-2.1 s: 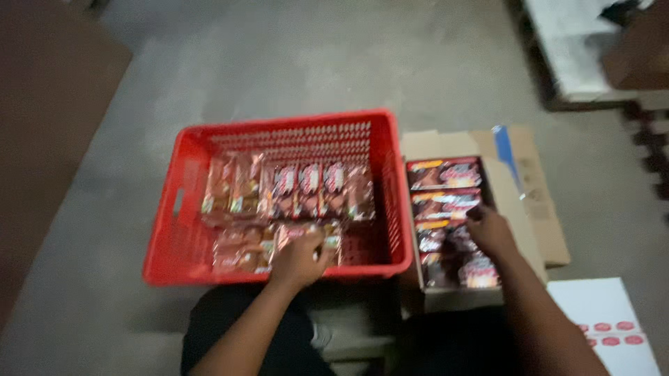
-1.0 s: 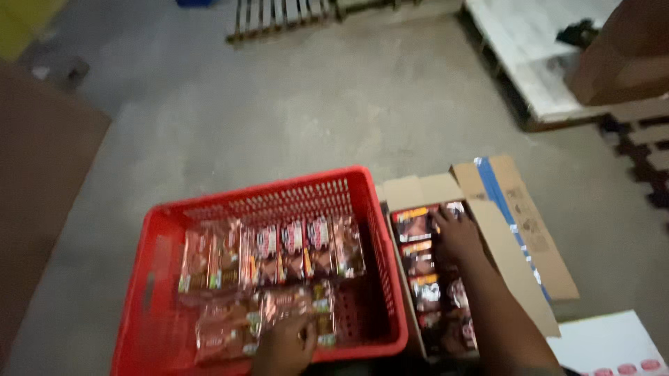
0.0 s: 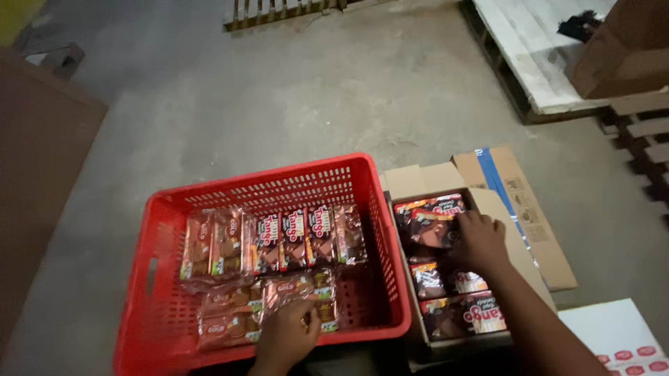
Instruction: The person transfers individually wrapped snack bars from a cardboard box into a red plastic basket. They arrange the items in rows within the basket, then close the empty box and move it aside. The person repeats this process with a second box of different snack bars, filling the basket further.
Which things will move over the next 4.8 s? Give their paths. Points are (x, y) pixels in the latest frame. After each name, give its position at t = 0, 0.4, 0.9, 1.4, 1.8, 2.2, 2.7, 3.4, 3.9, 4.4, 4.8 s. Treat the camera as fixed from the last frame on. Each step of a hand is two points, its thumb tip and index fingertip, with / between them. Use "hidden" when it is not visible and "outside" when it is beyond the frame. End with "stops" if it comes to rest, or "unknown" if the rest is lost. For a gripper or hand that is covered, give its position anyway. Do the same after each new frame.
Tango chocolate wafer pack: (439, 229) (444, 255) (359, 340) (311, 290) (308, 243) (345, 227) (352, 229) stops
left hand: (312, 314)/(310, 321) (311, 318)/(307, 327) outside/(335, 324) (296, 346)/(284, 317) (323, 272)/(306, 272) (356, 241)/(349, 235) (366, 260)/(351, 231) (363, 259)/(360, 234) (348, 245)/(348, 226) (340, 276)/(338, 273) (335, 326)/(337, 320)
right hand: (441, 258)/(458, 220) (451, 285)/(465, 236) (389, 359)/(375, 311) (361, 292)/(373, 253) (394, 250)/(398, 242) (399, 249)/(393, 252) (402, 251)/(394, 251) (401, 248)/(392, 247) (402, 249)/(393, 247) (408, 246)/(406, 246) (398, 261)/(401, 246)

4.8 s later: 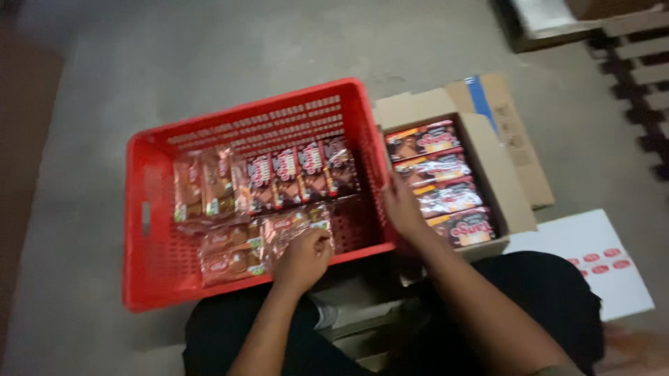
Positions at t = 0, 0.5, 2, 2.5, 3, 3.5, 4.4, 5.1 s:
Tango chocolate wafer pack: (460, 229) (447, 232) (447, 229) (462, 216) (419, 256) (322, 267) (257, 252) (239, 251)
left hand: (331, 244)/(333, 239) (331, 237)/(333, 240) (333, 238)/(336, 242) (332, 239)/(332, 243) (363, 300)/(359, 254) (299, 294)/(300, 254) (226, 260)/(249, 237) (113, 261)/(123, 263)
right hand: (388, 185)/(390, 171) (469, 235)/(453, 218) (462, 225)/(455, 203) (476, 245)/(488, 204) (450, 289)/(437, 243) (344, 288)/(319, 252) (413, 209)/(416, 194) (275, 264)/(260, 244)

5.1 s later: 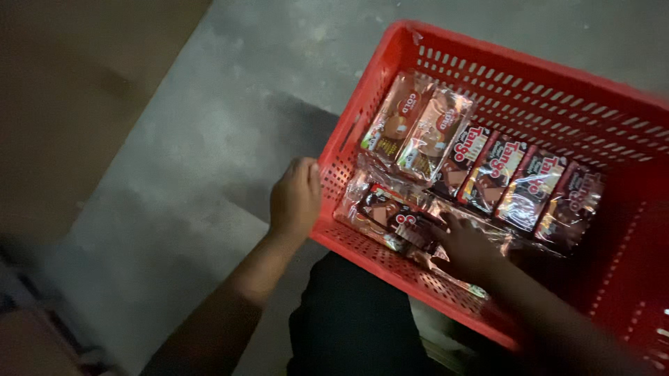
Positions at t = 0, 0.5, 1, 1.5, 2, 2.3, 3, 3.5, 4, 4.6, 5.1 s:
Tango chocolate wafer pack: (398, 217) (384, 194) (383, 191) (390, 190) stops
left hand: (312, 164)/(314, 168) (315, 163)/(315, 176) (314, 161)/(315, 173) (315, 162)/(319, 174) (357, 204)/(358, 187) (557, 342)/(565, 336) outside outside outside outside outside
right hand: (435, 266)/(432, 233) (409, 219)/(400, 204) (400, 235)/(384, 197) (470, 267)/(461, 252) outside outside outside outside outside outside outside

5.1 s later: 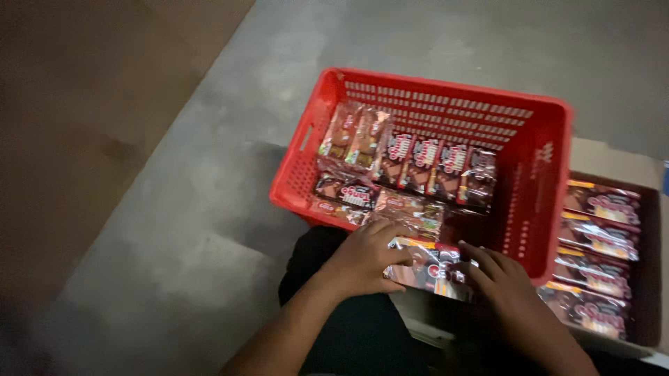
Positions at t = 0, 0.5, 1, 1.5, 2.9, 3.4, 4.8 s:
Tango chocolate wafer pack: (432, 268) (389, 203) (356, 213) (351, 217) (340, 219) (334, 212) (337, 212)
left hand: (401, 291)/(413, 259) (312, 181)/(309, 162) (294, 166)/(285, 158) (295, 163)/(284, 158) (279, 159)/(283, 160) (280, 160)/(284, 162) (493, 257)/(480, 262)
right hand: (470, 309)/(455, 266) (414, 243)/(410, 206) (368, 232)/(361, 211) (363, 229)/(352, 214) (365, 235)/(341, 214) (360, 215)/(346, 204) (641, 283)/(643, 267)

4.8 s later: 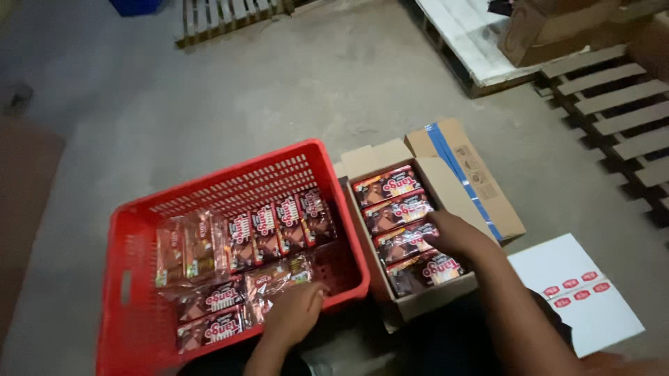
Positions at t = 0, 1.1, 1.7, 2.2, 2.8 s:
Tango chocolate wafer pack: (397, 212) (394, 209) (395, 208) (402, 206) (357, 256)
left hand: (321, 292)/(318, 301) (324, 288)/(328, 295) (323, 287)/(329, 289) (323, 285)/(327, 290) (316, 306)/(295, 267)
right hand: (423, 237)/(423, 222) (411, 224)/(409, 195) (412, 227)/(405, 196) (416, 223)/(421, 193) (383, 281)/(378, 230)

